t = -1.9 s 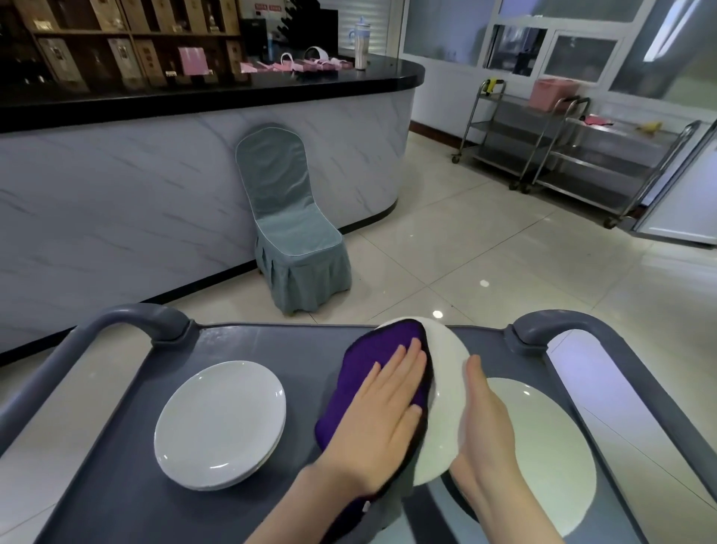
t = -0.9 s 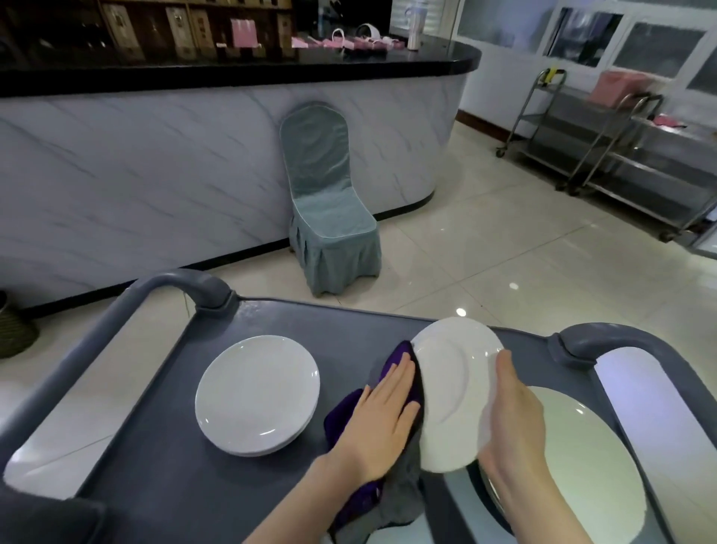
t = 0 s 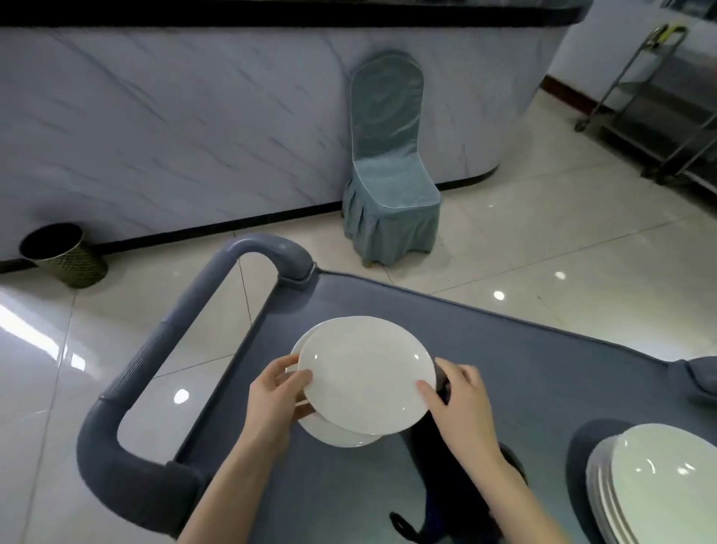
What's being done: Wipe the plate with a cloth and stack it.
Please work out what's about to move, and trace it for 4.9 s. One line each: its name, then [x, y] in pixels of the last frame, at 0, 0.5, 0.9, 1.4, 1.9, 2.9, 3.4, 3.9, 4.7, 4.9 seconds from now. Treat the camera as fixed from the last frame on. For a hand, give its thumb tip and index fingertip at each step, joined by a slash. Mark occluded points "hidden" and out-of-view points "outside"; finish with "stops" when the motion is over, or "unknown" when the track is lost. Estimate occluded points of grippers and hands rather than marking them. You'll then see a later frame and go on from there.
purple and gray cloth: [454, 488] [454, 488] [454, 488] [454, 488] [454, 488] [454, 488] [477, 482] [478, 470] [584, 489] [572, 468]
white plate: [366, 375] [349, 376] [348, 376] [353, 381] stops
white plate: [672, 488] [672, 488] [672, 488] [672, 488] [672, 488] [611, 480] [551, 454] [554, 458] [548, 416] [551, 402]
left hand: [309, 376]/[308, 358] [293, 378]/[295, 360] [291, 384]/[291, 361] [349, 366]/[355, 353] [593, 448]/[585, 427] [602, 451]/[604, 433] [494, 426]/[445, 404] [459, 400]/[458, 397] [568, 462]/[563, 420] [590, 536]/[601, 488]
right hand: [420, 382]/[427, 361] [400, 392]/[398, 371] [399, 392]/[399, 370] [460, 391]/[456, 386] [671, 487]/[671, 469] outside [671, 463]/[640, 467] [671, 462]/[643, 476] [652, 441]/[619, 450] [659, 446]/[637, 470]

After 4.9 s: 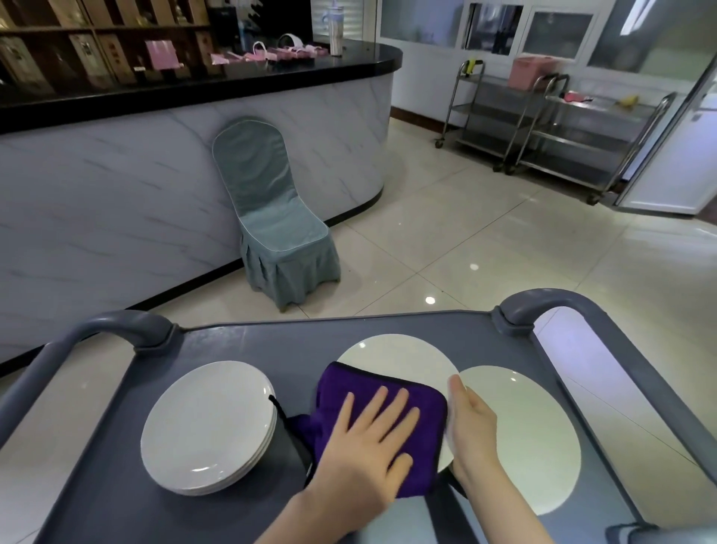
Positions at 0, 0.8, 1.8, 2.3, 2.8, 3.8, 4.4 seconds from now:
purple and gray cloth: [375, 421] [343, 402] [341, 416] [340, 441] [333, 429] [323, 434] [319, 431]
white plate: [403, 376] [419, 434] [395, 348] [411, 445] [407, 439] [379, 375] [391, 394]
left hand: [406, 472]/[416, 430] [412, 396]/[416, 353] [416, 441]/[421, 395] [399, 359]/[383, 357] [380, 354]/[369, 368] [307, 347]/[321, 373] [317, 344]/[325, 369]
right hand: [449, 378]/[439, 403] [450, 367]/[432, 403] [458, 356]/[434, 384] [406, 354]/[421, 389] [412, 350]/[437, 380] [444, 350]/[437, 382] [431, 329]/[462, 364]

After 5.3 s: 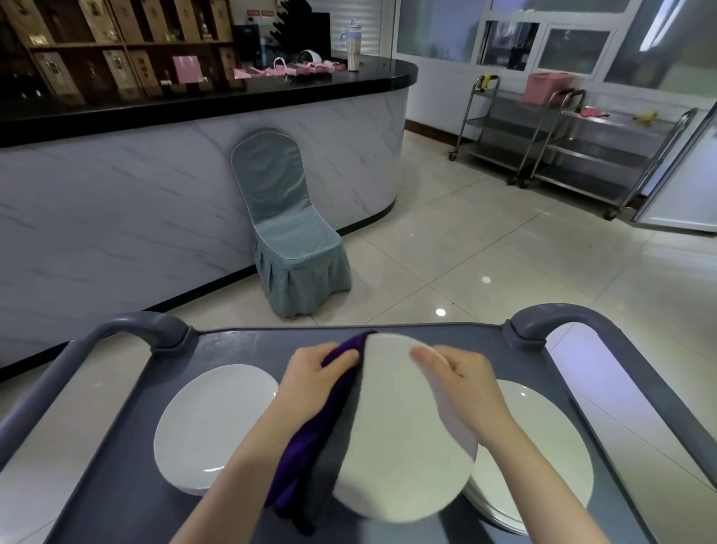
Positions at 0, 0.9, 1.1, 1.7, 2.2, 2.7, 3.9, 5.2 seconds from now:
purple and gray cloth: [319, 437] [332, 444] [306, 447] [304, 461] [341, 444] [321, 446] [351, 440] [312, 446]
white plate: [401, 427] [401, 406] [398, 430] [390, 465] [379, 384] [403, 426] [379, 371] [391, 428]
left hand: [354, 348]/[348, 370] [326, 358]/[332, 388] [355, 349]/[342, 370] [364, 381]/[351, 396] [310, 373]/[328, 393] [338, 365]/[340, 385] [309, 373]/[329, 383] [329, 364]/[328, 387]
right hand: [414, 346]/[450, 377] [431, 341]/[457, 375] [409, 355]/[434, 386] [388, 380]/[423, 405] [435, 372]/[415, 381] [414, 352]/[438, 382] [439, 350]/[423, 376] [404, 354]/[436, 382]

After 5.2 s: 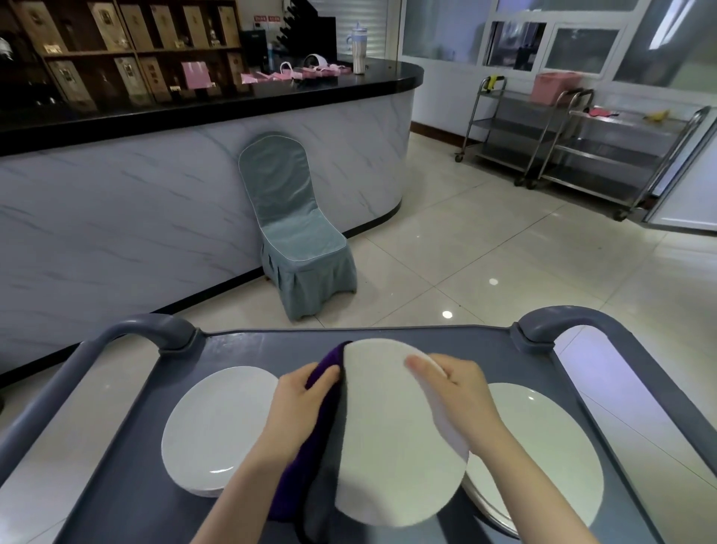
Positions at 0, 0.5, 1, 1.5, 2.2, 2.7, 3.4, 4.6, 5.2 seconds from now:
purple and gray cloth: [317, 449] [311, 448] [351, 449] [298, 446] [346, 419] [331, 414] [324, 400] [345, 417] [353, 408]
white plate: [397, 432] [377, 405] [373, 386] [375, 387] [391, 389] [403, 401] [407, 427] [419, 367] [418, 413]
left hand: [334, 367]/[333, 390] [311, 363]/[319, 388] [311, 388]/[328, 400] [308, 349]/[322, 364] [373, 335]/[364, 321] [388, 351]/[393, 315] [387, 365]/[389, 319] [423, 398]/[435, 346] [426, 373]/[438, 327]
right hand: [409, 357]/[442, 385] [417, 358]/[416, 364] [434, 374]/[414, 386] [406, 443]/[370, 408] [398, 354]/[403, 404] [411, 345]/[383, 381] [430, 352]/[405, 364] [447, 361]/[419, 377] [446, 360]/[409, 369]

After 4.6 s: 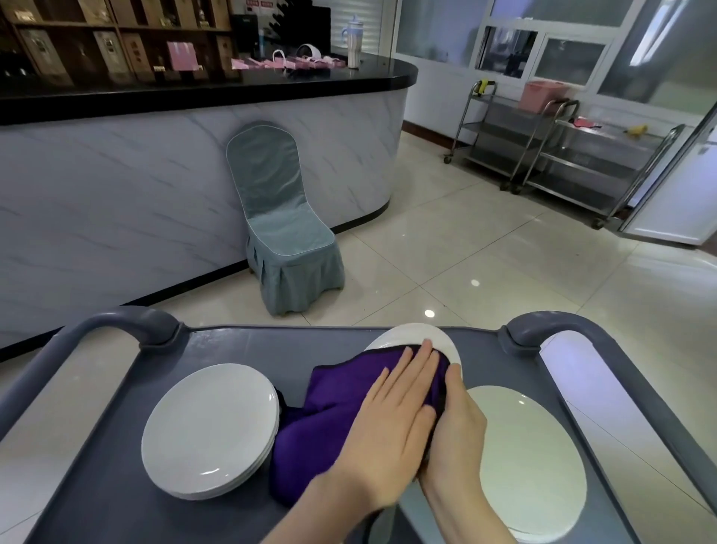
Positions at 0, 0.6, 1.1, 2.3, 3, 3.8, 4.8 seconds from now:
purple and gray cloth: [342, 421] [350, 411] [338, 419] [344, 430] [317, 446] stops
white plate: [417, 370] [415, 417] [409, 443] [427, 405] [310, 387] [199, 418] [209, 421]
left hand: [421, 402]/[435, 350] [425, 377]/[438, 330] [406, 358]/[413, 322] [403, 438]/[422, 376] [281, 369]/[288, 363] [142, 446]/[153, 420] [183, 433]/[183, 411]
right hand: [445, 365]/[417, 380] [445, 364]/[408, 373] [427, 379]/[405, 410] [453, 367]/[426, 384] [296, 425]/[292, 406] [256, 419]/[255, 404] [294, 411]/[298, 398]

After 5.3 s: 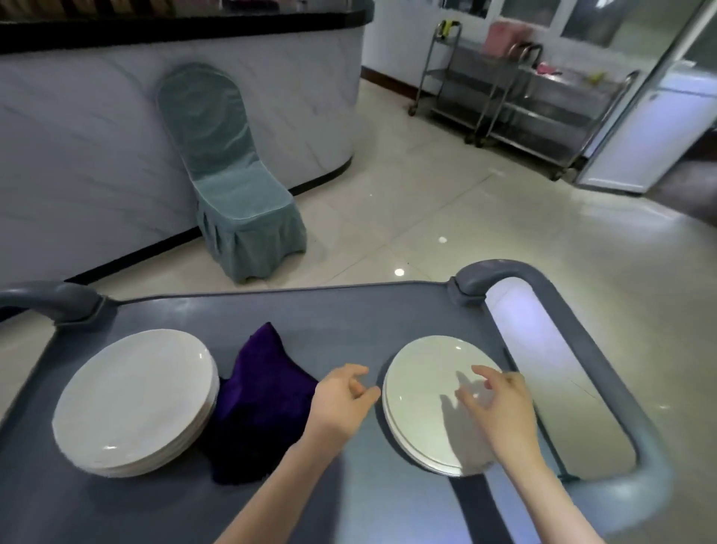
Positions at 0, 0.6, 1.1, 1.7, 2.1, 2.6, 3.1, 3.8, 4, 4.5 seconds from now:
purple and gray cloth: [260, 406] [260, 406] [260, 406] [259, 378] [273, 371] [294, 452] [282, 442] [267, 433] [318, 383] [309, 370]
white plate: [445, 400] [444, 399] [376, 371] [382, 389] [354, 399] [354, 374] [368, 386] [356, 387] [372, 350] [373, 331]
left hand: [374, 390]/[366, 371] [384, 408]/[393, 396] [313, 383]/[318, 361] [296, 389]/[290, 388] [292, 368]/[288, 368] [312, 368]/[288, 323] [271, 378]/[249, 365] [310, 319]/[317, 326] [373, 398]/[386, 388] [379, 404]/[387, 355]
right hand: [459, 395]/[470, 371] [482, 420]/[494, 391] [423, 354]/[421, 346] [424, 357]/[417, 367] [395, 356]/[409, 387] [403, 347]/[388, 354] [417, 359]/[403, 367] [398, 353]/[394, 379] [398, 346]/[387, 370] [393, 336]/[375, 357]

